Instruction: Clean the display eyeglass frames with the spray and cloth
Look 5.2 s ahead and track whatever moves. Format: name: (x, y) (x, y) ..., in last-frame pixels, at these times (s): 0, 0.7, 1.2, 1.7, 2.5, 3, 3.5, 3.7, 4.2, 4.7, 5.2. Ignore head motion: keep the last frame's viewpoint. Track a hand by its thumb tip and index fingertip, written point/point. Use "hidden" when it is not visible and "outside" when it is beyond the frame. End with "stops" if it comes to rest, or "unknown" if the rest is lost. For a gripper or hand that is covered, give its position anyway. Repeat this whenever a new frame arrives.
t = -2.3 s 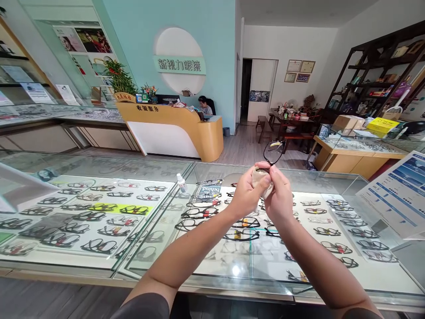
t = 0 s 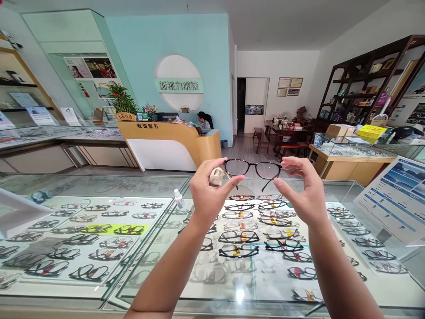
black round eyeglasses with yellow tag: (253, 169) (255, 164) (254, 165) (253, 165) (253, 166) (249, 162) (246, 162) (246, 162) (250, 163) (244, 164) (245, 164)
beige cleaning cloth: (216, 176) (221, 175) (222, 176) (222, 179) (222, 178) (216, 171) (211, 169) (211, 169) (215, 171) (209, 168) (210, 170)
left hand: (243, 175)/(228, 161) (242, 173)/(233, 158) (241, 173)/(231, 160) (242, 174)/(231, 162) (243, 175)/(231, 162) (236, 168)/(227, 157) (230, 166)/(223, 156) (232, 167)/(224, 156) (237, 169)/(227, 159) (229, 169)/(221, 158) (232, 170)/(222, 163)
right hand: (275, 179)/(282, 162) (277, 172)/(280, 159) (273, 172)/(275, 160) (273, 172)/(273, 160) (272, 172)/(272, 161) (272, 175)/(273, 158) (269, 179)/(269, 159) (269, 177)/(268, 159) (272, 176)/(273, 158) (267, 180)/(266, 161) (267, 179)/(267, 160)

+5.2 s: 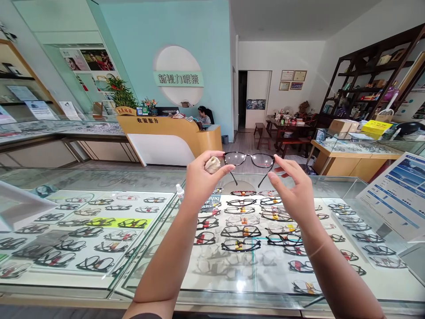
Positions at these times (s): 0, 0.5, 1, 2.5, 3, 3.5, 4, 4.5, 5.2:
black round eyeglasses with yellow tag: (248, 159) (255, 161) (258, 158) (253, 162) (253, 165) (256, 165) (260, 169) (262, 172) (259, 176)
beige cleaning cloth: (212, 165) (224, 175) (226, 171) (229, 171) (226, 175) (231, 172) (236, 175) (240, 178) (242, 177)
left hand: (234, 166)/(224, 158) (246, 171)/(233, 160) (244, 166)/(234, 151) (247, 167)/(234, 153) (246, 170)/(228, 152) (250, 169)/(237, 153) (255, 176)/(242, 156) (258, 179)/(249, 161) (255, 183)/(248, 165)
right hand: (271, 174)/(271, 156) (271, 170)/(274, 155) (273, 168)/(283, 153) (266, 174)/(276, 159) (286, 169)/(281, 163) (286, 169)/(275, 164) (272, 171)/(268, 169) (267, 174)/(264, 176) (261, 178)/(262, 182)

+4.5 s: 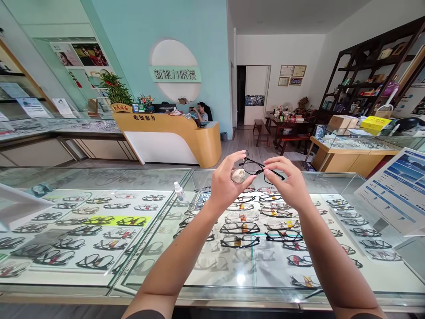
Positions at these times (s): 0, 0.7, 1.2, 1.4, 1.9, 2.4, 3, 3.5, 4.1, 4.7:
black round eyeglasses with yellow tag: (261, 169) (251, 175) (232, 188) (214, 207) hidden (212, 261) (220, 208) (214, 211) stops
dark thin eyeglasses with white and yellow tag: hidden hidden hidden (205, 197) (205, 197) hidden hidden hidden (226, 179) (242, 204)
beige cleaning cloth: (238, 175) (240, 175) (224, 180) (212, 208) (208, 235) (209, 191) hidden hidden (219, 177) (228, 210)
left hand: (256, 176)/(247, 158) (254, 180)/(247, 162) (236, 187)/(232, 170) (226, 205)/(224, 206) (226, 225)/(224, 226) (210, 199)/(209, 198) (211, 200)/(212, 195) (214, 192)/(212, 185) (226, 183)/(221, 184) (244, 204)/(237, 205)
right hand: (265, 171)/(262, 173) (260, 176)/(260, 179) (244, 186)/(246, 187) (235, 198)/(236, 200) (225, 231)/(218, 221) (258, 202)/(267, 213) (252, 205)/(259, 214) (252, 205)/(257, 214) (262, 198)/(267, 208) (257, 199)/(260, 210)

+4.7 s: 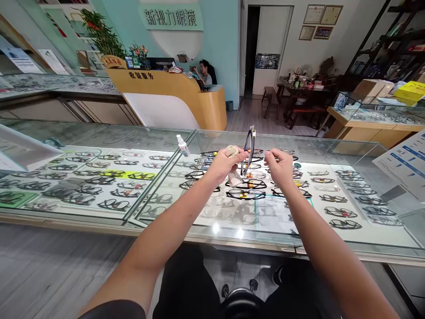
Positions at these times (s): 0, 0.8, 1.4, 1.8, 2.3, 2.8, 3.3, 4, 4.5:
dark thin eyeglasses with white and yellow tag: (249, 151) (252, 154) (254, 154) (251, 152) (252, 156) (254, 156) (225, 138) (253, 148) (262, 146)
beige cleaning cloth: (232, 159) (236, 163) (236, 164) (232, 159) (233, 161) (235, 161) (214, 150) (224, 165) hidden
left hand: (251, 153)/(242, 157) (255, 159)/(247, 160) (255, 160)/(248, 160) (252, 155)/(245, 159) (252, 156)/(246, 161) (255, 158)/(248, 162) (228, 136)/(224, 143) (247, 149)/(248, 150) (189, 155)/(180, 152)
right hand: (265, 151)/(267, 164) (255, 164)/(260, 154) (254, 163)/(260, 156) (270, 151)/(272, 149) (255, 160)/(256, 153) (263, 163)/(270, 138) (254, 161)/(256, 166) (246, 164)/(248, 155) (252, 161)/(253, 151)

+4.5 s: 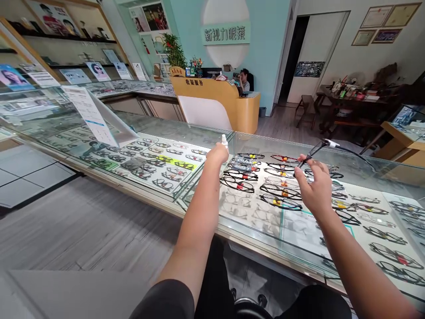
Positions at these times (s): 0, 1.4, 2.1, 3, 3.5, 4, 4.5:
dark thin eyeglasses with white and yellow tag: (313, 155) (294, 160) (305, 157) stops
beige cleaning cloth: hidden (228, 162) (228, 162) (228, 162) (228, 162) (227, 162) (261, 138)
small white spray bottle: (224, 144) (277, 157) (286, 157) (222, 139) (222, 141) (226, 140) (226, 140)
left hand: (230, 153)/(223, 149) (274, 140)/(277, 163) (286, 153)/(279, 165) (225, 142)/(224, 140) (227, 146)/(219, 141) (233, 156)/(227, 151) (247, 135)/(247, 135)
right hand: (297, 169)/(297, 158) (291, 171)/(282, 166) (299, 166)/(288, 159) (301, 166)/(293, 158) stops

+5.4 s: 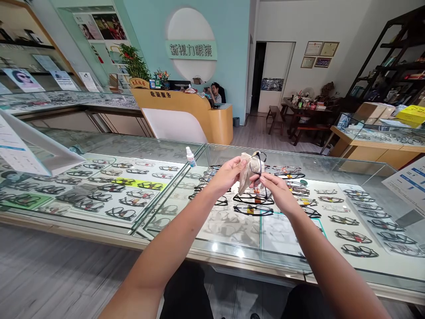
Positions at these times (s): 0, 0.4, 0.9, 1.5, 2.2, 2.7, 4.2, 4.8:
left hand: (249, 161)/(251, 165) (254, 163)/(256, 175) (255, 166)/(259, 173) (260, 175)/(256, 173) (253, 164)/(253, 166) (261, 173)/(255, 175) (256, 173)/(257, 173) (251, 164)/(255, 173)
right hand: (259, 177)/(249, 182) (255, 180)/(246, 186) (253, 183)/(246, 190) (256, 180)/(249, 188) (257, 179)/(249, 188) (255, 182)/(248, 192) (261, 177)/(254, 190) (260, 178)/(253, 190)

